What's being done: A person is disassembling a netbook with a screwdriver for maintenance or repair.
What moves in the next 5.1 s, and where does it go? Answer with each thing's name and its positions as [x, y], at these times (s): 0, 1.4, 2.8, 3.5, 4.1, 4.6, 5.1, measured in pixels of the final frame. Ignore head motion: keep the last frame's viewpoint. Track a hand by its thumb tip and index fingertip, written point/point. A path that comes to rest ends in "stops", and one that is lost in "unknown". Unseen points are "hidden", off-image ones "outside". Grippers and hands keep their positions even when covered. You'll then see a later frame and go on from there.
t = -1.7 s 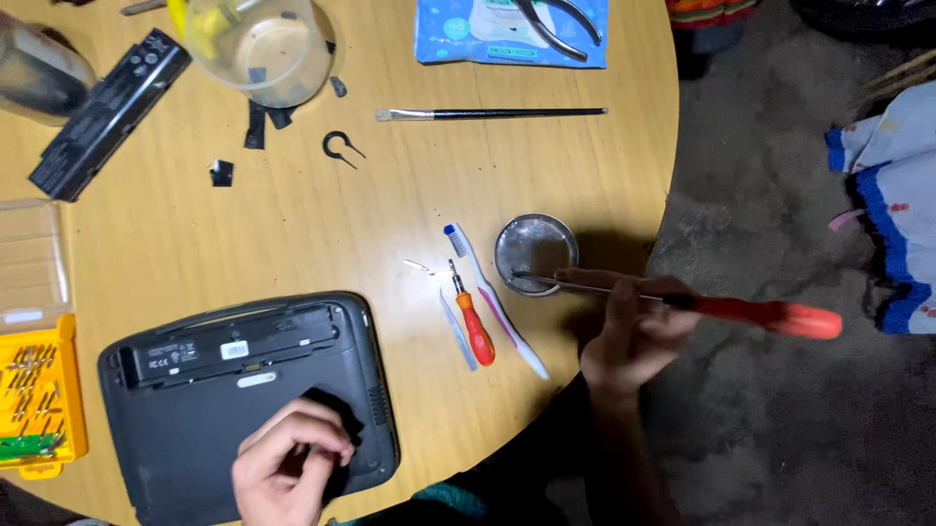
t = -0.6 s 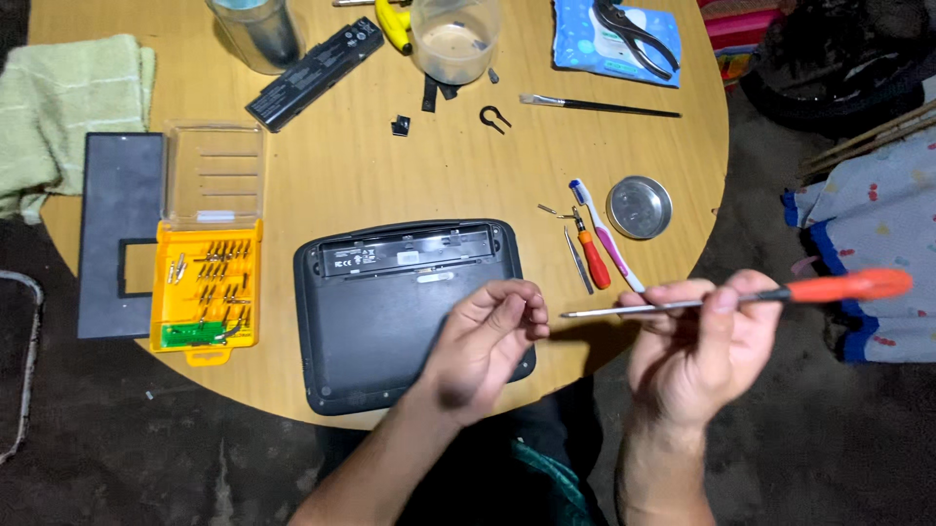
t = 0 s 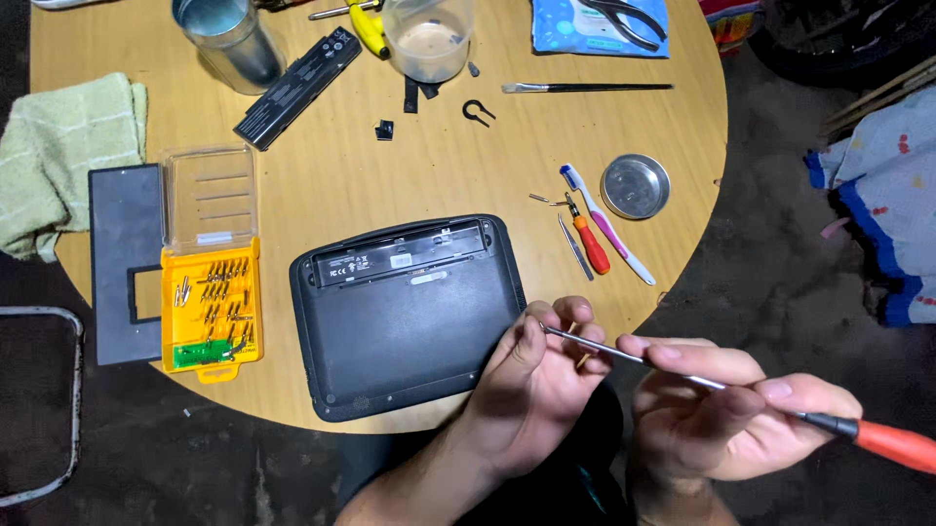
long screwdriver with red-orange handle: [834, 424] [845, 431] [380, 190] [343, 237] [252, 213] [228, 215] [235, 214]
left hand: [537, 324]/[551, 328] [558, 339]/[565, 340] [299, 320]/[296, 314] [276, 264]/[197, 215] [255, 239]/[235, 223] [243, 236]/[259, 255] [255, 242]/[261, 241]
right hand: [748, 399]/[768, 399] [777, 415]/[796, 405] [337, 226]/[346, 210] [290, 274]/[303, 257] [273, 257]/[287, 253] [277, 268]/[267, 258] [284, 271]/[278, 262]

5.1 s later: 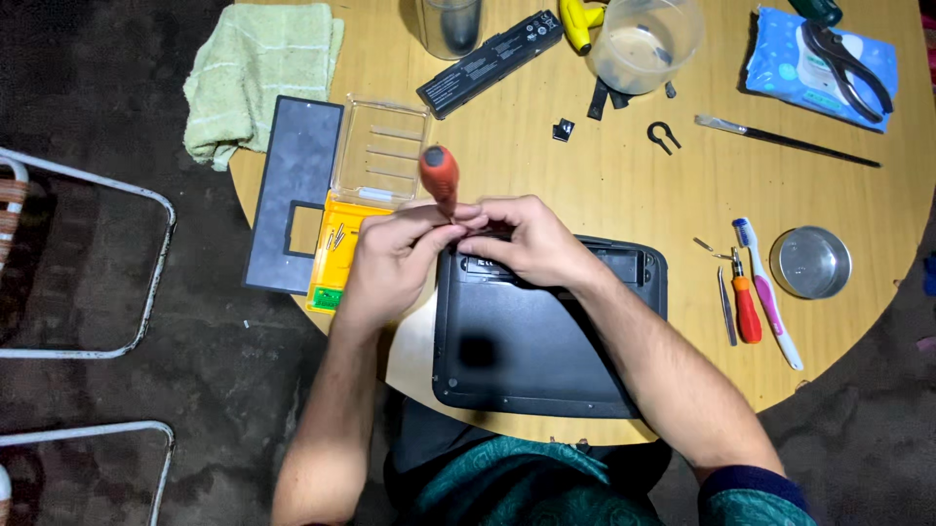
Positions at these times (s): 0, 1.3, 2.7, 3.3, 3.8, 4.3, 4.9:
long screwdriver with red-orange handle: [443, 187] [457, 199] [440, 194] [744, 195] [922, 421] outside outside
left hand: [468, 224]/[475, 225] [460, 236]/[467, 237] [450, 242]/[454, 245] [367, 284]/[366, 268] [724, 420]/[729, 403] [861, 434]/[853, 438] [841, 398]/[840, 397]
right hand: [455, 250]/[454, 240] [446, 225]/[448, 169] [399, 210]/[456, 193] [812, 165]/[803, 153] outside [880, 438]/[859, 433] [902, 294]/[879, 294]

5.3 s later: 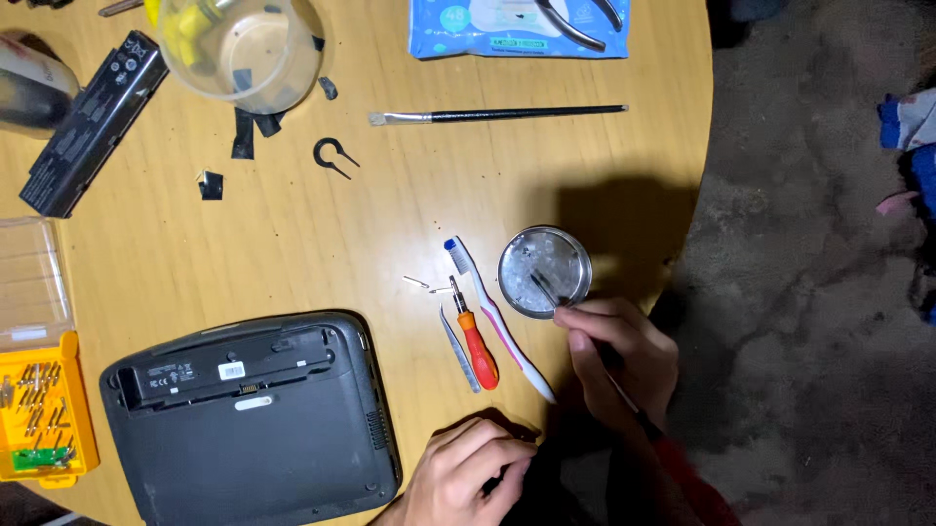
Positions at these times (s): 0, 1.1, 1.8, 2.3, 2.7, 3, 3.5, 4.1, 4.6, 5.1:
long screwdriver with red-orange handle: [646, 427] [623, 420] [707, 478] [702, 440] [707, 433] [701, 430] [708, 443] [704, 436] [707, 447] outside
left hand: [530, 448]/[533, 451] [520, 459]/[526, 458] [537, 348]/[539, 331] [547, 304]/[545, 300] [534, 296]/[544, 274] [551, 315]/[556, 296] [548, 298]/[548, 290] [551, 311]/[538, 304] [522, 326]/[512, 331] [276, 462]/[284, 443]
right hand: [577, 327]/[559, 316] [556, 315]/[553, 314] [618, 368]/[610, 361] [615, 337]/[612, 331] [624, 337]/[622, 327] [613, 336]/[610, 328] [617, 343]/[614, 335] [613, 340]/[610, 333] [600, 352]/[600, 341] [337, 468]/[343, 445]

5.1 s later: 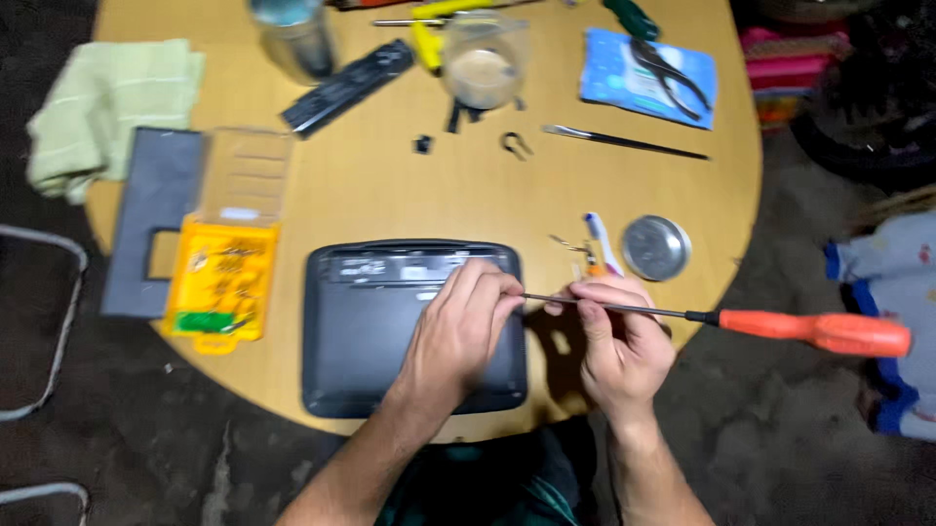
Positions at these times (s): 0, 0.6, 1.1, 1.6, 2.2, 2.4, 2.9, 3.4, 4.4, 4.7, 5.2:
long screwdriver with red-orange handle: [720, 319] [511, 274] [406, 357] [407, 370] [404, 381] [402, 382] [400, 392] [414, 409] [398, 419] [337, 416] [284, 385]
left hand: [523, 296]/[518, 293] [327, 377]/[285, 337] [303, 424]/[290, 403] [298, 420]/[289, 402] [304, 419]/[302, 408] [297, 418]/[297, 408] [293, 421]/[296, 410] [300, 417]/[305, 405] [281, 418]/[287, 408] [240, 441]/[226, 412] [252, 421]/[267, 403]
right hand: [582, 295]/[578, 287] [424, 316]/[411, 316] [321, 392]/[316, 389] [327, 392]/[326, 395] [323, 397]/[323, 400] [321, 398]/[319, 399] [318, 402]/[313, 398] [327, 404]/[324, 398] [311, 412]/[309, 408] [274, 415]/[277, 417] [296, 405]/[307, 405]

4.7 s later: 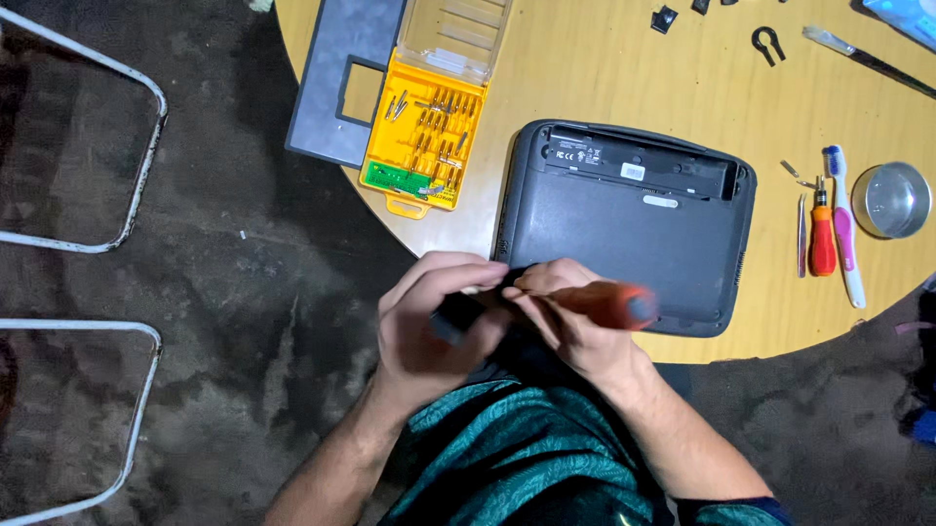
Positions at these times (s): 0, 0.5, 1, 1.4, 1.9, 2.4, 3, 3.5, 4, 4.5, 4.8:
long screwdriver with red-orange handle: [588, 302] [552, 257] [525, 295] [533, 284] [551, 275] [522, 311] [502, 318] [522, 327] [493, 342] [540, 327] [553, 324]
left hand: [514, 305]/[505, 271] [569, 284]/[581, 268] [520, 292]/[530, 304] [523, 290]/[536, 294] [528, 292]/[539, 298] [508, 291]/[500, 319] [504, 291]/[511, 306] [507, 293]/[508, 300] [519, 308]/[508, 318] [505, 287]/[502, 312] [502, 281]/[517, 303]
right hand: [507, 289]/[516, 291] [525, 284]/[532, 286] [511, 300]/[515, 294] [503, 298]/[522, 288] [545, 299]/[547, 290] [522, 326]/[502, 318] [496, 314]/[518, 306] [507, 312]/[533, 308] [523, 311]/[512, 314] [536, 316]/[531, 301] [558, 324]/[530, 310]

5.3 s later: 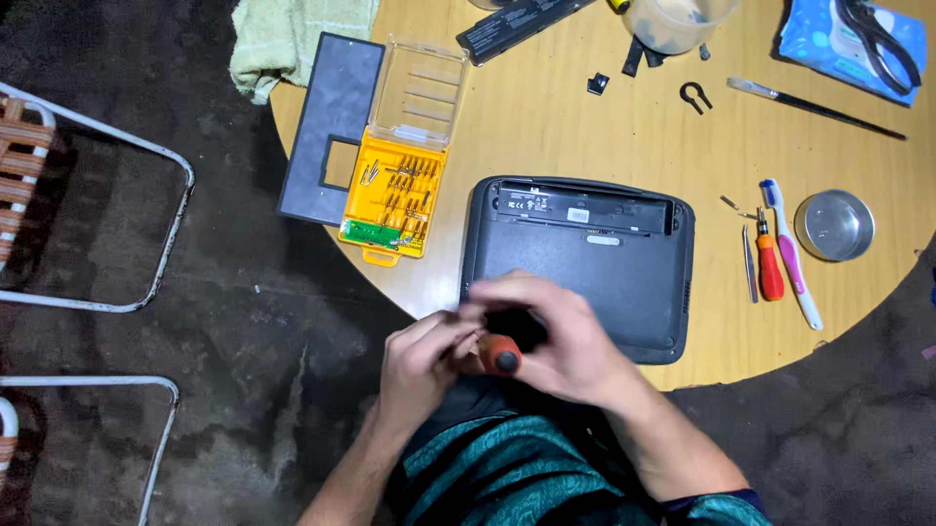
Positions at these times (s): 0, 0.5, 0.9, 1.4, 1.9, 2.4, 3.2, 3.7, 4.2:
long screwdriver with red-orange handle: [497, 355] [481, 338] [489, 332] [502, 322] [596, 320] [659, 319] [595, 311] [548, 336] [476, 344]
left hand: [472, 327]/[479, 332] [498, 344]/[489, 308] [517, 356]/[501, 336] [513, 354]/[477, 310] [477, 318]/[488, 298] [418, 334]/[428, 332] [452, 347]/[453, 327] [450, 348]/[454, 328] [462, 354]/[460, 311]
right hand: [482, 354]/[470, 294] [456, 356]/[497, 326] [561, 384]/[483, 401] [469, 349]/[519, 330] [480, 330]/[474, 302] [736, 316]/[805, 279] [651, 315]/[717, 287] [583, 362]/[631, 331] [467, 345]/[489, 333]

